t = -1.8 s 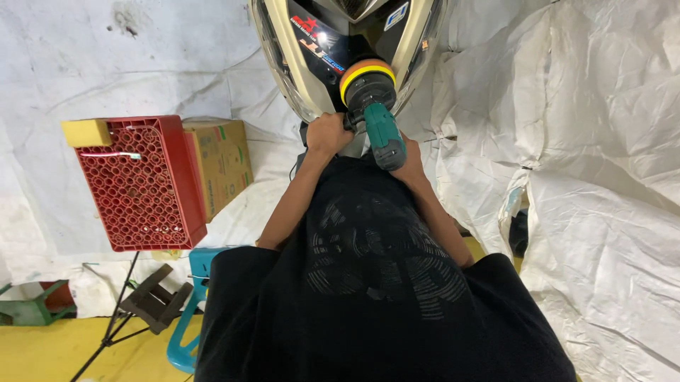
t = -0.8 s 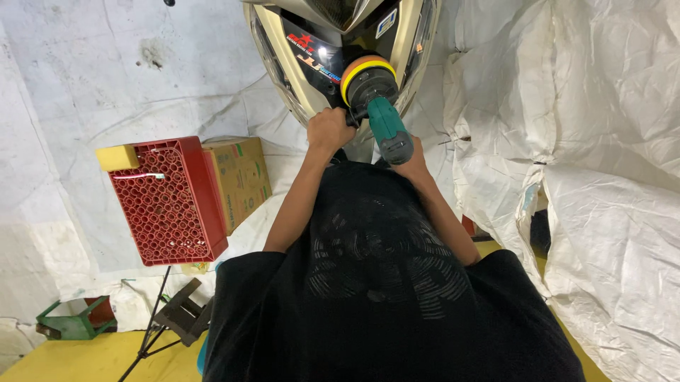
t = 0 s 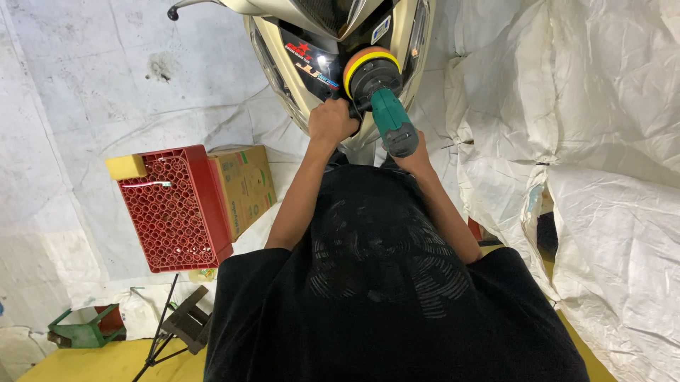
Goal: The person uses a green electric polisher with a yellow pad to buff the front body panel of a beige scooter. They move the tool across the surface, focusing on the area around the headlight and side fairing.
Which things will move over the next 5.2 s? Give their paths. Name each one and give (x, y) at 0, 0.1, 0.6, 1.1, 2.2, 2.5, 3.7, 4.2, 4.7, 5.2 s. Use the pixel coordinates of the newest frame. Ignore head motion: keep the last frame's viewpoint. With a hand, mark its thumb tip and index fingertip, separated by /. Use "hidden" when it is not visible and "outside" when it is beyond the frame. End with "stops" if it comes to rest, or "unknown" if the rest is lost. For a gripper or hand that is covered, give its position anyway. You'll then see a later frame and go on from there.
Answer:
green electric polisher with yellow pad: (384, 101) (384, 99) (388, 88) (392, 78) (395, 65) (394, 72) (380, 101) stops
left hand: (346, 121)/(343, 119) (346, 120)/(343, 118) (347, 110)/(344, 106) (353, 102)/(348, 98) (363, 90)/(352, 80) (359, 99)/(349, 90) (348, 126)/(341, 123) (347, 129)/(342, 125) (353, 129)/(347, 130) (358, 133)/(350, 133)
right hand: (378, 135)/(385, 128) (379, 134)/(386, 127) (383, 124)/(390, 118) (392, 118)/(398, 113) (402, 116)/(409, 111) (399, 123)/(405, 115) (386, 139)/(391, 143) (386, 140)/(390, 141) (390, 137)/(396, 131) (392, 142)/(398, 131)

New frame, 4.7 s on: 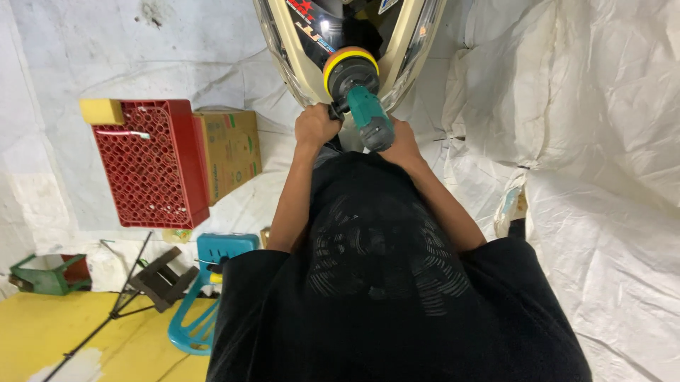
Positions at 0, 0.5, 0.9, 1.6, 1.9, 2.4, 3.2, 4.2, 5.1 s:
green electric polisher with yellow pad: (359, 98) (361, 101) (353, 107) (351, 116) (351, 115) (349, 116) (350, 116) (353, 114) (353, 111)
left hand: (333, 122)/(327, 121) (338, 126)/(332, 124) (330, 127)/(328, 127) (326, 133)/(322, 132) (326, 132)/(323, 130) (327, 130)/(320, 133) (325, 128)/(322, 132) (328, 126)/(324, 127) (327, 122)/(322, 126)
right hand: (367, 136)/(374, 130) (368, 141)/(377, 130) (351, 145)/(361, 135) (347, 150)/(360, 137) (346, 150)/(360, 139) (346, 150)/(357, 141) (340, 149)/(356, 134) (346, 146)/(360, 134) (345, 146)/(359, 134)

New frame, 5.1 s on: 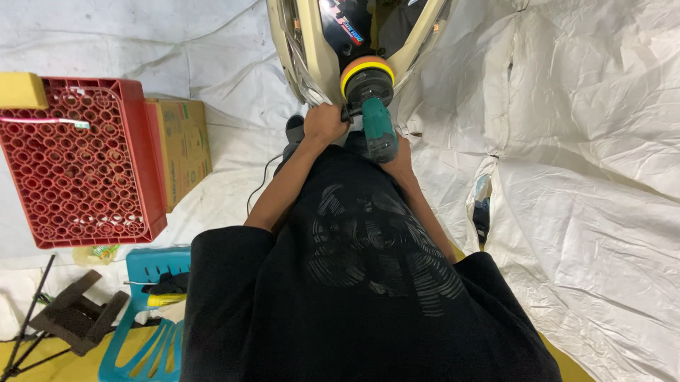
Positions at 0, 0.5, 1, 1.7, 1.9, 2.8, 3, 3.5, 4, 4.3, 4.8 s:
green electric polisher with yellow pad: (373, 108) (381, 104) (384, 102) (379, 100) (377, 97) (374, 96) (374, 96) (372, 93) (371, 90) (370, 88) (365, 84)
left hand: (341, 117)/(335, 122) (347, 117)/(344, 109) (352, 118)/(348, 104) (347, 115)/(342, 106) (344, 114)/(338, 107) (343, 112)/(337, 108) (343, 112)/(338, 106) (342, 112)/(335, 107) stops
right hand: (368, 142)/(377, 131) (369, 142)/(378, 130) (368, 142)/(378, 130) (370, 141)/(380, 129) (370, 140)/(380, 128) (370, 138)/(382, 127) (370, 137)/(383, 126) (370, 136)/(383, 124) (370, 133)/(382, 119) stops

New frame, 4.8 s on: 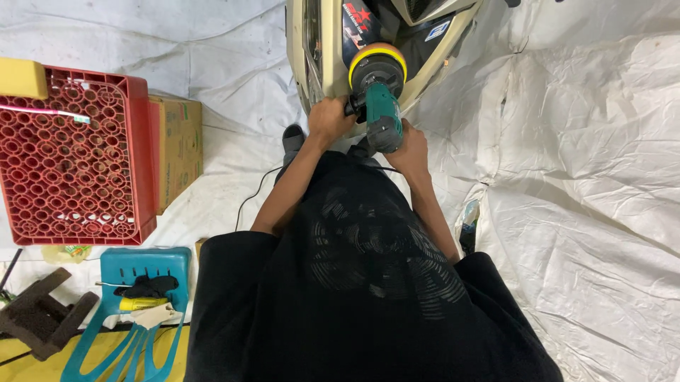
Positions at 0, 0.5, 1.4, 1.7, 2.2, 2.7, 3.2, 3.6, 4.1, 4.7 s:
green electric polisher with yellow pad: (379, 95) (370, 94) (357, 98) (362, 101) (368, 103) (370, 103) (373, 102) (371, 98) stops
left hand: (350, 114)/(344, 111) (345, 114)/(336, 109) (331, 105)/(323, 105) (333, 108)/(327, 107) (334, 105)/(331, 105) (334, 106)/(332, 102) (346, 105)/(344, 108) (349, 107)/(342, 105) (346, 102)/(335, 102) (347, 102)/(334, 103)
right hand: (380, 140)/(395, 127) (375, 138)/(390, 129) (360, 145)/(376, 135) (362, 144)/(378, 135) (369, 144)/(380, 140) (374, 147)/(380, 141) (370, 146)/(380, 138) (371, 143)/(380, 134) (380, 144)/(387, 132) (378, 145)/(388, 133)

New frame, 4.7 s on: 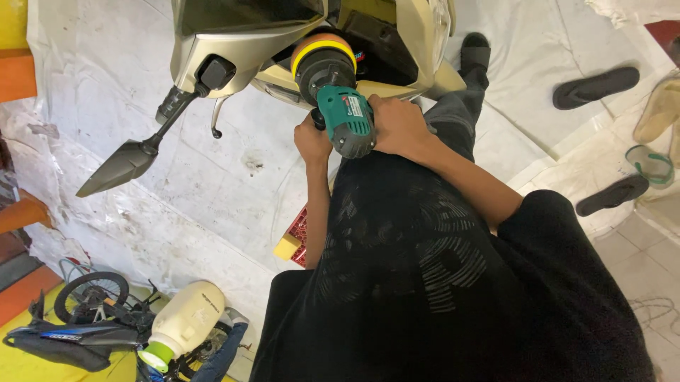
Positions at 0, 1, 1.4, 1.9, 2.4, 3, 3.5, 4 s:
left hand: (332, 117)/(324, 128) (330, 120)/(323, 134) (328, 125)/(324, 137) (328, 127)/(325, 139) (329, 130)/(326, 143) (329, 132)/(329, 143) stops
right hand: (370, 130)/(376, 108) (366, 129)/(377, 107) (358, 125)/(376, 114) (361, 128)/(376, 113) (357, 129)/(379, 115) (356, 133)/(375, 108) (357, 134)/(378, 111) (367, 136)/(382, 111)

